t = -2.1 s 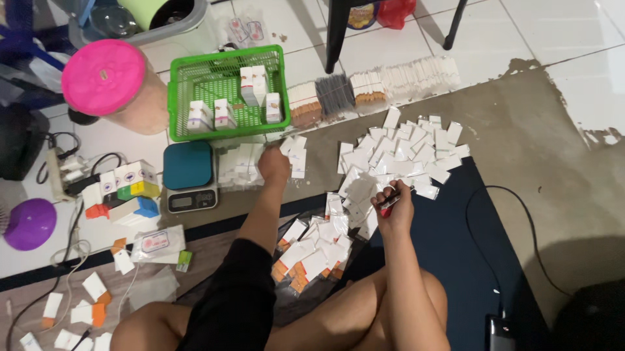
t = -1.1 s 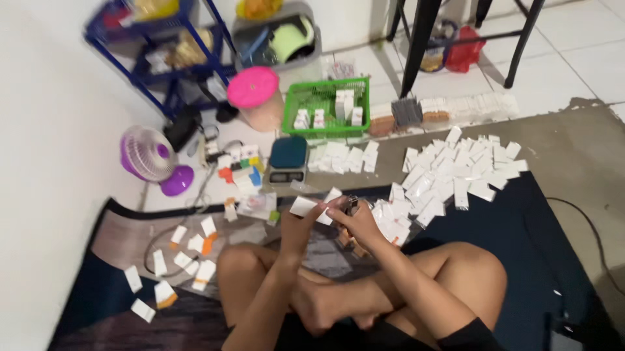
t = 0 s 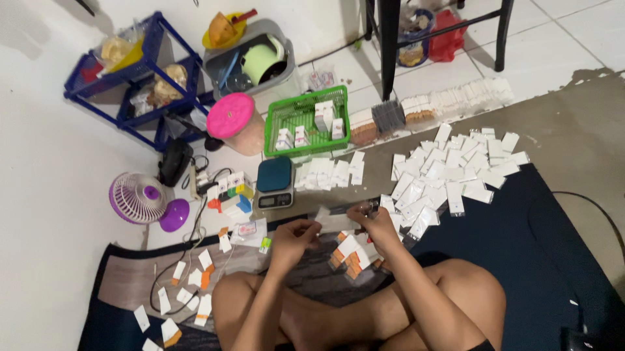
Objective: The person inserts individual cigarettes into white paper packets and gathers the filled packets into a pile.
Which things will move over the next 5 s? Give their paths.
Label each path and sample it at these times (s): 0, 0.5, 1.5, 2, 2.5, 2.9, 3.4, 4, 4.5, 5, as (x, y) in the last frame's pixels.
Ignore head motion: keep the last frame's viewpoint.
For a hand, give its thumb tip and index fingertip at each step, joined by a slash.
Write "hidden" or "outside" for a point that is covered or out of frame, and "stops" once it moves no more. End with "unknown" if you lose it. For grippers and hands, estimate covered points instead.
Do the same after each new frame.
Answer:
metal stapler with red trim: (370, 212) (367, 218) (379, 214) (374, 218) (363, 221) (361, 224) (369, 216) (374, 216) stops
white packet in clear sleeve: (335, 222) (333, 225) (343, 230) (339, 225) (332, 211) (335, 211) (342, 219) (347, 238) (348, 233) (349, 232)
left hand: (319, 226)/(318, 225) (315, 227)/(318, 230) (331, 224)/(333, 218) (329, 223)/(331, 217) (329, 207)/(328, 219) (319, 200)/(321, 202) (334, 206)/(333, 206) (344, 219)/(345, 215) (329, 211)/(338, 206) (348, 220)/(348, 220)
right hand: (350, 212)/(350, 210) (344, 218)/(345, 215) (356, 222)/(351, 218) (351, 224)/(351, 220) (340, 222)/(345, 230) (338, 223)/(339, 228) (351, 218)/(354, 203) (353, 218)/(351, 211) (354, 217)/(355, 212) (355, 216)/(358, 210)

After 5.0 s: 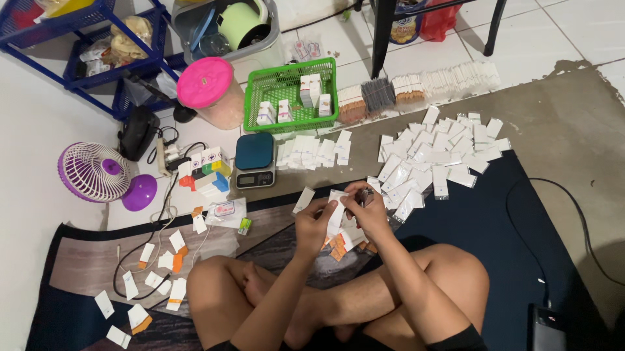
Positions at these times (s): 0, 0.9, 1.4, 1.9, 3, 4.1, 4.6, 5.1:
metal stapler with red trim: (363, 197) (384, 205) (380, 209) (383, 205) (392, 201) (391, 198) (378, 196) (372, 202)
white packet in clear sleeve: (336, 214) (359, 221) (357, 221) (360, 222) (315, 194) (313, 198) stops
white packet in clear sleeve: hidden hidden hidden hidden hidden hidden (303, 152) (335, 201)
left hand: (335, 201)/(335, 202) (357, 214)/(352, 211) (364, 216)/(361, 215) (368, 226)/(363, 219) (326, 210)/(314, 187) (307, 156)/(302, 152) (318, 154)/(313, 151) (344, 193)/(336, 187)
right hand: (343, 197)/(346, 191) (395, 186)/(382, 200) (392, 188)/(382, 202) (392, 183)/(385, 200) (405, 180)/(394, 190) (403, 176)/(394, 186) (379, 173)/(374, 179) (350, 200)/(351, 196)

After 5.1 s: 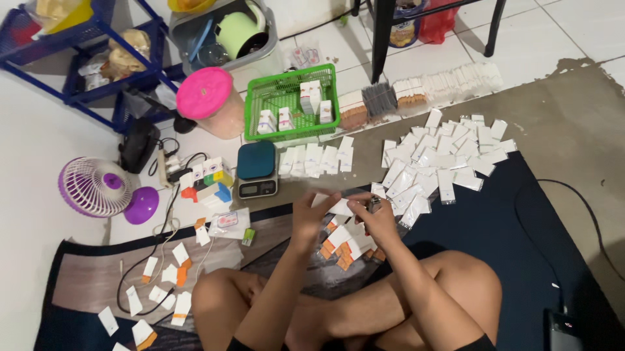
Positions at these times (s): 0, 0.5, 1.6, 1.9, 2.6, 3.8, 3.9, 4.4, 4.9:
white packet in clear sleeve: (335, 205) (332, 208) (335, 210) (335, 211) (335, 225) (322, 202) (323, 199) (329, 197) (341, 227)
left hand: (343, 196)/(335, 191) (315, 207)/(315, 206) (320, 212)/(320, 207) (325, 207)/(322, 204) (315, 220)/(323, 214) (347, 203)/(345, 207) (343, 199)/(345, 206) (313, 194)/(314, 203) (340, 215)/(337, 209)
right hand: (350, 203)/(351, 199) (350, 203)/(348, 201) (350, 200)/(352, 198) (349, 205)/(350, 201) (352, 218)/(347, 217) (342, 212)/(340, 208) (341, 209)/(340, 206) (342, 208)/(341, 204) (347, 215)/(346, 203)

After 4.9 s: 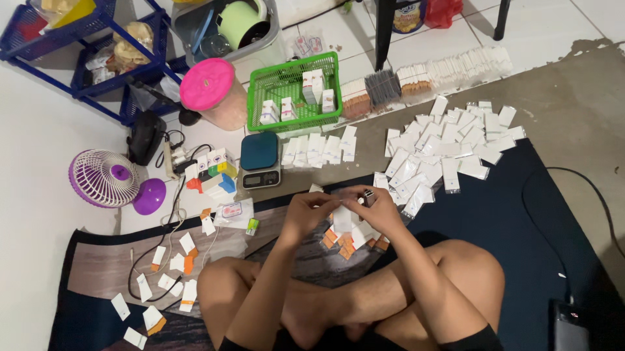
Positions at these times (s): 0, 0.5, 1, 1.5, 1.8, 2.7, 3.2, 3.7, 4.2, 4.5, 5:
metal stapler with red trim: (366, 198) (371, 197) (368, 197) (367, 198) (381, 200) (384, 207) (386, 206) (379, 203) (396, 195) stops
white packet in clear sleeve: (342, 214) (345, 221) (344, 215) (342, 216) (347, 219) (360, 225) (362, 225) (345, 219) (320, 194) stops
left hand: (341, 202)/(337, 197) (338, 201)/(340, 198) (326, 197)/(330, 194) (341, 199)/(337, 199) (347, 206)/(343, 205) (367, 219)/(362, 217) (373, 226)/(368, 216) (361, 229)/(362, 220) (328, 204)/(313, 196) (335, 203)/(323, 182) (332, 201)/(322, 182)
right hand: (348, 202)/(347, 191) (348, 195)/(348, 194) (348, 195)/(352, 189) (347, 197)/(351, 193) (384, 177)/(373, 185) (392, 186)/(386, 200) (395, 182)/(391, 200) (391, 179)/(384, 190) (411, 171)/(400, 182) stops

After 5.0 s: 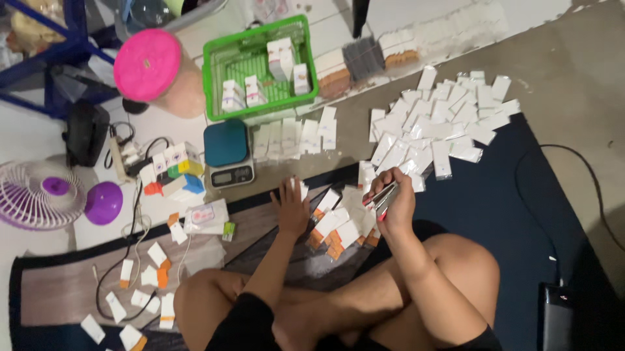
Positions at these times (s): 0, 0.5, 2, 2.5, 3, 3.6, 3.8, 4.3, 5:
metal stapler with red trim: (383, 198) (390, 194) (371, 198) (367, 199) (374, 202) (374, 214) (367, 214) stops
white packet in clear sleeve: (300, 189) hidden outside stops
white packet in clear sleeve: (327, 119) (332, 116) (326, 209) (324, 213) (328, 219) (327, 238) (327, 231) (320, 221) (319, 211)
left hand: (309, 197)/(297, 177) (337, 128)/(327, 121) (306, 199)/(302, 194) (303, 204)/(302, 204) (311, 205)/(306, 196) (301, 232)/(311, 224) (313, 223)/(311, 213) (326, 211)/(321, 208) (302, 202)/(304, 210)
right hand: (396, 169)/(387, 181) (404, 167)/(395, 178) (347, 198)/(347, 195) (341, 197)/(341, 192) (349, 203)/(347, 193) (351, 218)/(342, 219) (341, 219)/(340, 213) (338, 216)/(335, 208) (336, 210)/(333, 202)

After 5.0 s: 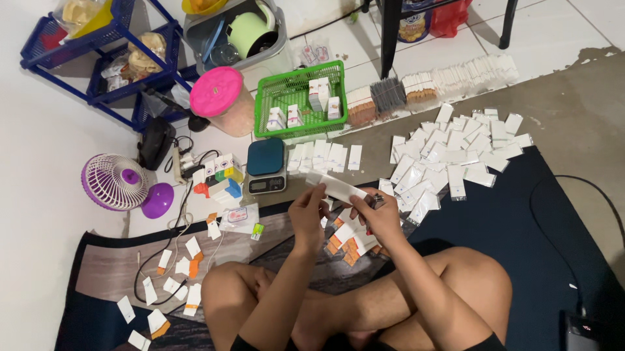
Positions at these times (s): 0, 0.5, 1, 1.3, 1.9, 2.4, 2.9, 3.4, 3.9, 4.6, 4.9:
metal stapler with red trim: (375, 202) (377, 198) (377, 200) (379, 202) (376, 201) (375, 202) (381, 204) (394, 213) (395, 213) (396, 211) (408, 205)
white packet in clear sleeve: (338, 188) (336, 197) (350, 222) (352, 225) (350, 219) (349, 219) (352, 221) (363, 224) (366, 225) (375, 229) (325, 205)
left hand: (325, 185)/(326, 192) (330, 182)/(326, 181) (348, 203)/(348, 197) (343, 203)/(346, 201) (351, 208)/(347, 208) (349, 205)/(345, 205) (353, 210)/(349, 210) (372, 219)/(368, 218) (379, 221)/(375, 221) (380, 236)/(381, 220) (331, 215)/(318, 206)
right hand: (352, 197)/(351, 192) (356, 195)/(358, 179) (353, 200)/(353, 195) (356, 201)/(355, 201) (354, 197)/(360, 195) (356, 196)/(363, 195) (368, 191)/(359, 192) (406, 191)/(398, 205) (407, 190)/(401, 205) (415, 185)/(406, 200) (427, 178)/(418, 194)

